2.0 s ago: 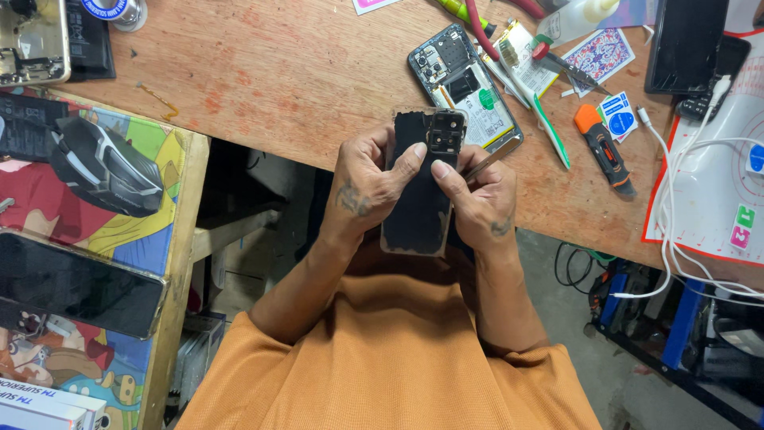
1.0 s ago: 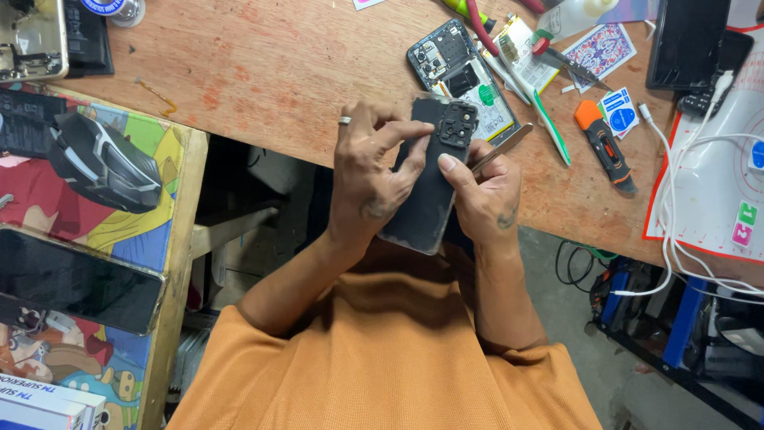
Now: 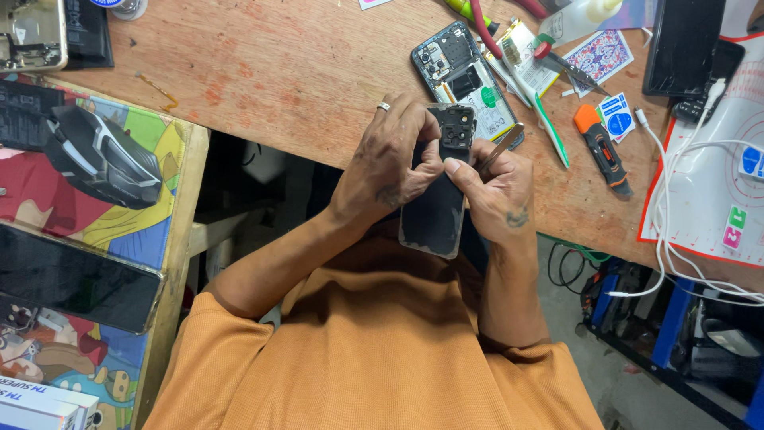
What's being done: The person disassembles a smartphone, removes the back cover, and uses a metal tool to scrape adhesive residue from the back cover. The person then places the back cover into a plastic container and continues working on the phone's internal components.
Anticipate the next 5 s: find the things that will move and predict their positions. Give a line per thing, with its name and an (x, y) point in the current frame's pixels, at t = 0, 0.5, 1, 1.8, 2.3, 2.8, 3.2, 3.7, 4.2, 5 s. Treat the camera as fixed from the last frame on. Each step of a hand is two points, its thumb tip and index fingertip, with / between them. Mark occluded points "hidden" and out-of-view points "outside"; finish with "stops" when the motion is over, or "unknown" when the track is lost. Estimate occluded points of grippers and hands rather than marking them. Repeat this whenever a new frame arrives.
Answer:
black phone back cover: (438, 182) (438, 175) (439, 162) (457, 142) (456, 141) (465, 137) stops
metal tweezers: (499, 148) (502, 143) (512, 132) (514, 139) (514, 141) (522, 138) (531, 138) (523, 143) stops
left hand: (437, 153)/(424, 136) (422, 161)/(413, 141) (396, 108)/(393, 141) (417, 143)/(419, 150) (416, 143)/(406, 146) (411, 148)/(403, 145) (414, 129)/(413, 140) (423, 147)/(418, 153) (418, 155)/(413, 146) (411, 160)/(410, 152)
right hand: (450, 162)/(446, 157) (452, 158)/(447, 154) (463, 149)/(461, 146) (454, 145)/(452, 132) (455, 142)/(452, 129) (461, 138)/(461, 127) stops

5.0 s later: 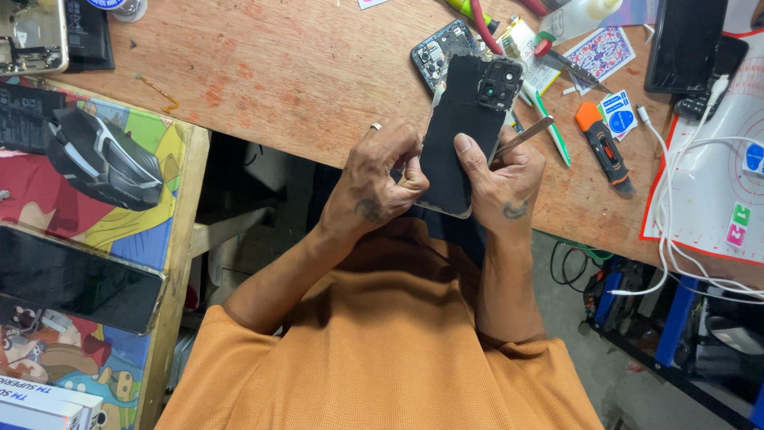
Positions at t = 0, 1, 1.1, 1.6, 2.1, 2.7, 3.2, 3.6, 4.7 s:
black phone back cover: (468, 135) (477, 129) (477, 131) (476, 131) (470, 135) (511, 111) (504, 91) (527, 88) (508, 102)
metal tweezers: (523, 137) (541, 132) (540, 135) (541, 137) (526, 144) (573, 129) (533, 138) (552, 139) (510, 145)
left hand: (411, 160)/(411, 151) (440, 135)/(437, 142) (436, 131)/(431, 144) (426, 134)/(433, 140) (423, 145)/(416, 150) (422, 148)/(425, 166) (421, 156)/(418, 160) (417, 152)/(409, 163) (422, 112)/(415, 126)
right hand: (461, 136)/(461, 128) (476, 136)/(474, 122) (474, 138)/(474, 122) (472, 140)/(474, 123) (461, 141)/(465, 138) (507, 120)/(509, 108) (460, 140)/(474, 153) (479, 131)/(499, 158) (446, 122)/(455, 118)

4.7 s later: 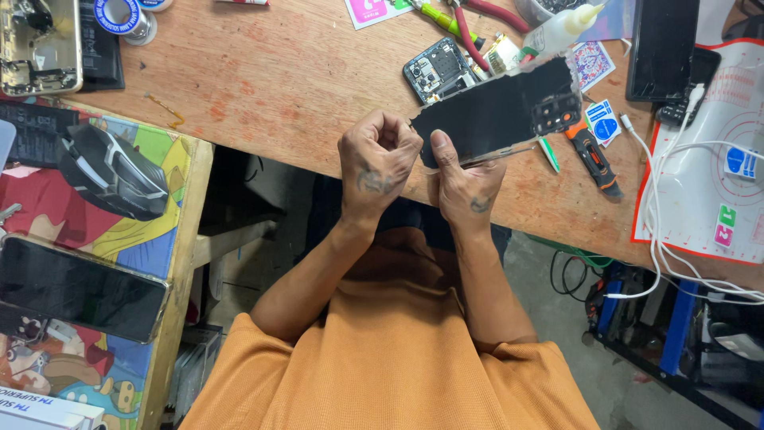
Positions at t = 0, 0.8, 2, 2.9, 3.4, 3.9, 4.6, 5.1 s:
black phone back cover: (495, 115) (495, 109) (504, 104) (506, 116) (508, 110) (509, 117) stops
left hand: (415, 126)/(409, 139) (416, 115)/(413, 128) (429, 133)/(425, 145) (433, 128)/(421, 141) (423, 127)/(428, 135) (426, 131)/(418, 141) (432, 143)/(417, 143) (431, 129)/(427, 133)
right hand: (438, 134)/(446, 131) (438, 128)/(448, 121) (448, 119)/(463, 111) (443, 119)/(450, 121) (453, 116)/(461, 115) (446, 120)/(454, 116) (452, 116)/(460, 114) (456, 114)/(459, 116)

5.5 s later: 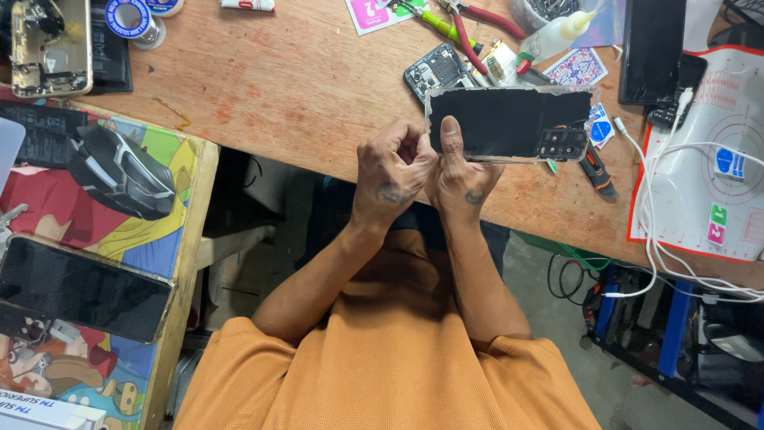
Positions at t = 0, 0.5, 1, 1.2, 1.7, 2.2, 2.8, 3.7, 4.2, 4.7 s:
black phone back cover: (509, 123) (508, 119) (500, 83) (475, 81) (415, 110) (422, 96) (444, 83) (448, 75) (377, 77) (337, 102)
metal tweezers: hidden hidden (494, 128) (499, 117) (462, 129) (532, 127) (471, 155) (504, 117) (446, 115) (415, 124)
left hand: (430, 139)/(424, 148) (429, 133)/(418, 141) (412, 141)/(400, 141) (388, 102)/(383, 137) (387, 87)/(393, 98) (353, 75)/(360, 104) (364, 94)/(380, 114) (327, 104)/(323, 109) outside outside
right hand: (448, 121)/(453, 121) (449, 117)/(455, 115) (453, 97)/(458, 101) (451, 103)/(452, 109) (407, 148)/(398, 134) (484, 104)/(482, 97) (486, 112)/(486, 113) (473, 86)/(476, 111) (409, 82)/(399, 91) (367, 107)/(358, 111)

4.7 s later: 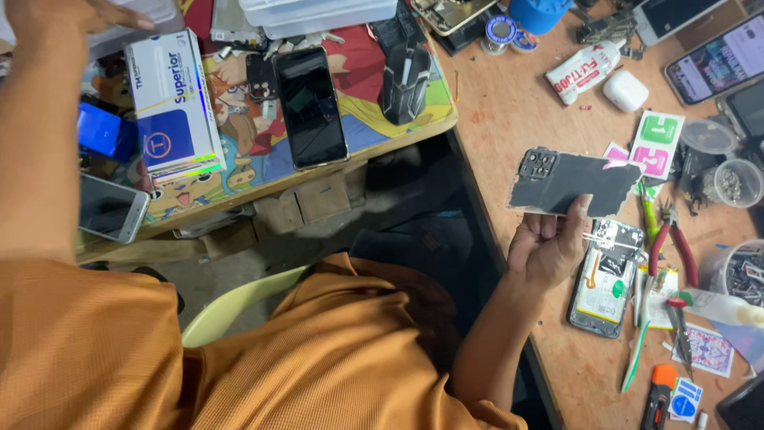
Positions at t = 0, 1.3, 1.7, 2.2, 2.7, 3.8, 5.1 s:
black phone back cover: (575, 184) (673, 295) (622, 254) (599, 226) (598, 209) (611, 240) (554, 238)
metal tweezers: (609, 241) (699, 354) (685, 305) (657, 264) (654, 242) (663, 264) (580, 228)
clear plastic box with hinged lid: (131, 21) (566, 152) (568, 175) (568, 162) (556, 154) (571, 157) (576, 173)
left hand: outside (545, 182)/(599, 185) (543, 222)/(581, 196) (548, 200)/(556, 188) (550, 181)/(552, 181) (537, 167)/(560, 115) (586, 160)/(544, 128)
right hand: (589, 204)/(581, 200) (701, 312)/(696, 304) (652, 263)/(653, 250) (629, 227)/(630, 212) (627, 207)/(623, 197) (630, 239)/(693, 236) (576, 213)/(586, 202)

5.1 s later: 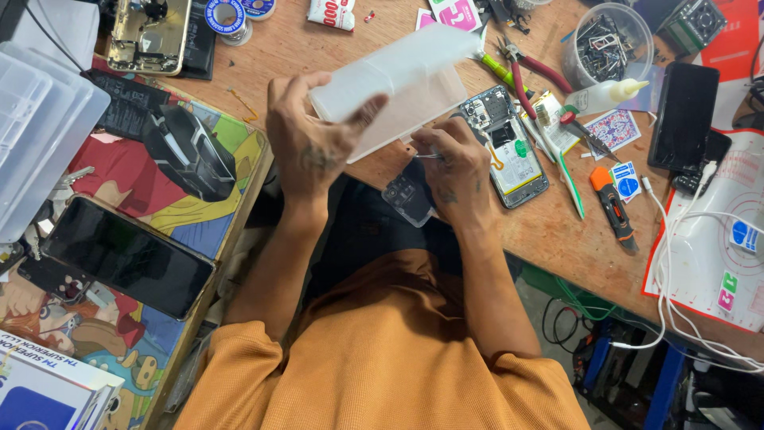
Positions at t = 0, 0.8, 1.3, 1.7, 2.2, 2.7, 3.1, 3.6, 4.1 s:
black phone back cover: (420, 182) (431, 171) (445, 181) (394, 101) (376, 83) stops
metal tweezers: (432, 156) (448, 190) (457, 240) (370, 143) (393, 132) (443, 141) (541, 168) (533, 181) (570, 195)
clear plastic box with hinged lid: (394, 98) (383, 93) (381, 91) (382, 90) (378, 79) (375, 73) stops
opened smartphone with exposed internals: (504, 147) (504, 147) (504, 147) (504, 147) (504, 147) (504, 147) (504, 147) (520, 141) (504, 162)
left hand: (381, 104)/(327, 89) (295, 35)/(304, 49) (294, 50)/(309, 39) (294, 46)/(309, 31) (310, 26)/(315, 1) (313, 27)/outside (360, 90)/(338, 82) (482, 178)/(468, 146) (480, 172)/(480, 139)
right hand: (419, 144)/(418, 132) (415, 250)/(453, 157) (453, 211)/(457, 192) (386, 129)/(375, 110) (391, 142)/(390, 108) (429, 143)/(440, 116) (507, 173)/(547, 142) (493, 193)/(540, 157) (537, 192)/(551, 180)

